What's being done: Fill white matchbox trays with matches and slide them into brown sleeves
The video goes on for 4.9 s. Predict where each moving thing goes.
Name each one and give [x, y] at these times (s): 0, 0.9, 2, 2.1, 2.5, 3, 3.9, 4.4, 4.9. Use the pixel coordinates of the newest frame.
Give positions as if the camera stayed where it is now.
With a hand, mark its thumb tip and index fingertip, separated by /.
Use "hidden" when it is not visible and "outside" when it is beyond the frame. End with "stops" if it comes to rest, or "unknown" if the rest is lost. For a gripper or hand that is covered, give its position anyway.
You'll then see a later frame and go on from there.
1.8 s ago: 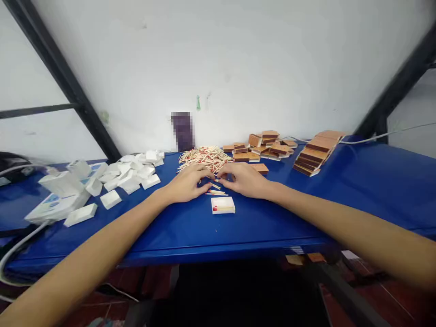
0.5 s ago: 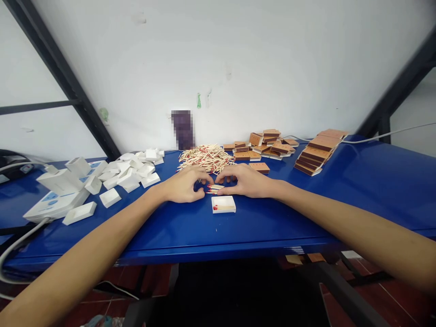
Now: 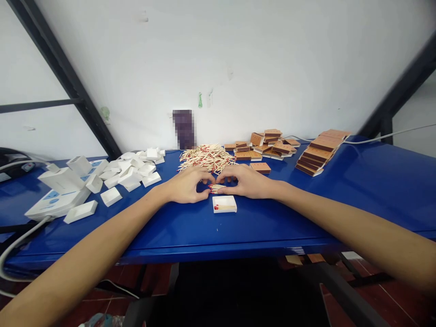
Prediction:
small bunch of red-tipped matches: [217, 188] [217, 184] [217, 183] [217, 183] [218, 179] [224, 198] [224, 196] stops
left hand: [208, 192]/[214, 187] [217, 185]/[211, 187] [216, 185]/[210, 187] [216, 185]/[211, 187] [217, 183]/[214, 185] [227, 206]/[222, 202] [215, 203]/[221, 201] [218, 199]/[221, 201] [219, 198]/[219, 203]
right hand: [216, 193]/[217, 188] [219, 186]/[217, 186] [223, 186]/[215, 186] [223, 186]/[215, 186] [223, 183]/[216, 183] [231, 204]/[226, 205] [232, 197]/[230, 197] [237, 190]/[230, 192] [235, 192]/[229, 192]

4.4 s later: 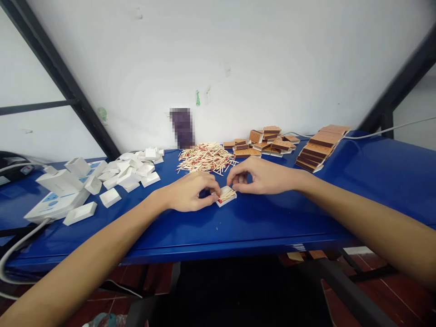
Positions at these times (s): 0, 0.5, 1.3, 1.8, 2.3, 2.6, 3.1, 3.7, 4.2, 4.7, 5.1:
left hand: [217, 198]/[221, 200] [218, 197]/[219, 201] [223, 202]/[221, 197] [221, 202]/[220, 197] [220, 201]/[217, 195] [219, 201]/[217, 195] [219, 198]/[213, 195] [207, 171]/[207, 177] [196, 174]/[201, 175] [203, 180]/[205, 182] [197, 176]/[202, 175]
right hand: [236, 188]/[229, 190] [234, 191]/[229, 190] [227, 193]/[228, 196] [225, 196]/[228, 198] [227, 191]/[227, 195] [230, 191]/[227, 196] [221, 199]/[220, 197] [229, 175]/[230, 177] [225, 179]/[225, 177] [214, 180]/[211, 181] [211, 183]/[214, 184]

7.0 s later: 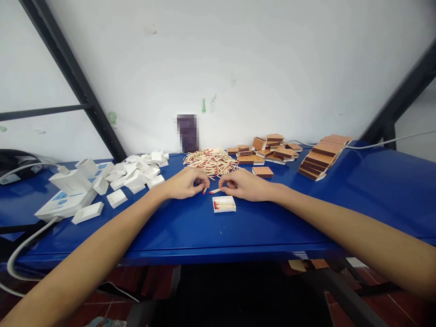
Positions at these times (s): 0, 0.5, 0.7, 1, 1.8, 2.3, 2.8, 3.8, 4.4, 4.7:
small bunch of red-tipped matches: [216, 191] [213, 193] [213, 193] [214, 192] [220, 190] [227, 191] [230, 189] [230, 189] [224, 191] [218, 192]
single red-tipped match: hidden hidden hidden hidden [209, 183] [212, 187] [211, 187] [202, 192] [199, 195] [212, 190]
left hand: [203, 186]/[207, 191] [211, 180]/[214, 182] [201, 176]/[203, 175] [199, 178]/[202, 179] [200, 183]/[204, 184] [203, 184]/[208, 186] [200, 187]/[207, 187] [202, 186]/[206, 189] [202, 188]/[210, 194] [206, 188]/[219, 191]
right hand: [224, 191]/[222, 192] [221, 191]/[218, 190] [220, 191]/[213, 192] [221, 193]/[219, 193] [228, 191]/[227, 193] [237, 191]/[238, 193] [236, 190]/[236, 190] [239, 194]/[234, 190] [229, 192]/[228, 193] [223, 193]/[221, 194]

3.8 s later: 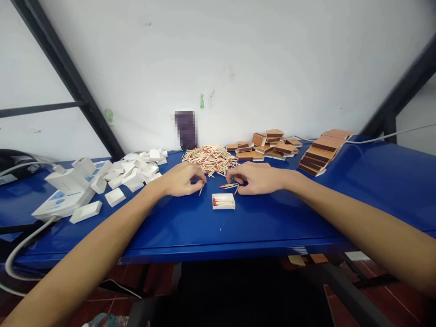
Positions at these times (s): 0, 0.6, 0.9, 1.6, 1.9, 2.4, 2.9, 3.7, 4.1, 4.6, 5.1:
small bunch of red-tipped matches: [230, 186] [223, 188] [217, 189] [216, 188] [216, 188] [219, 187] [218, 184] [225, 186] [225, 193] [223, 196] [221, 200]
single red-tipped match: [202, 189] [198, 192] [211, 187] [204, 192] hidden hidden hidden hidden hidden hidden hidden
left hand: [201, 183]/[205, 187] [201, 186]/[209, 191] [205, 186]/[218, 188] [200, 195]/[195, 195] [209, 192]/[203, 193] [219, 189]/[212, 189] [217, 187]/[210, 188] [221, 191]/[216, 192] [217, 194]/[215, 192] [214, 192]/[211, 196] [215, 193]/[211, 196]
right hand: [238, 190]/[234, 187] [228, 189]/[227, 190] [223, 190]/[220, 191] [220, 190]/[216, 189] [220, 190]/[217, 190] [221, 189]/[221, 188] [220, 187]/[221, 189] [226, 191]/[228, 192] [227, 198]/[225, 195] [225, 196]/[227, 196] [233, 191]/[231, 193]

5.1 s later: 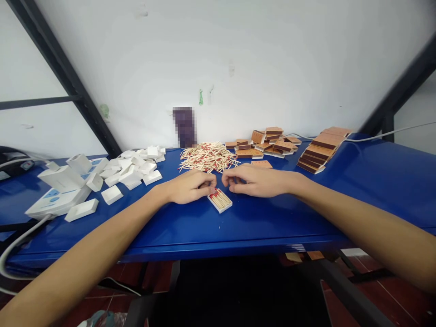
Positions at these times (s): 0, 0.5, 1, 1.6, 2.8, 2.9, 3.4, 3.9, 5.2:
left hand: [213, 191]/[210, 194] [220, 189]/[213, 197] [214, 195]/[205, 200] [220, 197]/[212, 201] [210, 180]/[210, 184] [215, 183]/[216, 183] [221, 194]/[226, 180] [207, 178]/[214, 176] [200, 179]/[205, 180]
right hand: [232, 189]/[230, 191] [224, 205]/[236, 199] [230, 198]/[234, 196] [224, 197]/[230, 197] [230, 172]/[222, 168] [225, 174]/[218, 170] [224, 174]/[223, 178] [230, 177]/[219, 179] [228, 180]/[222, 182]

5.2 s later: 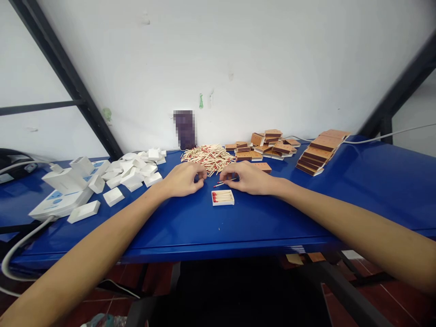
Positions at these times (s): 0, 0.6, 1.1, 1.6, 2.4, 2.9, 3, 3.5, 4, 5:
left hand: [200, 181]/[205, 182] [199, 186]/[199, 185] [209, 182]/[208, 183] [196, 172]/[206, 171] [201, 175]/[205, 176] [202, 176]/[201, 177] [201, 177]/[201, 178] [205, 175]/[205, 176] [214, 173]/[218, 168] [211, 169]/[209, 177]

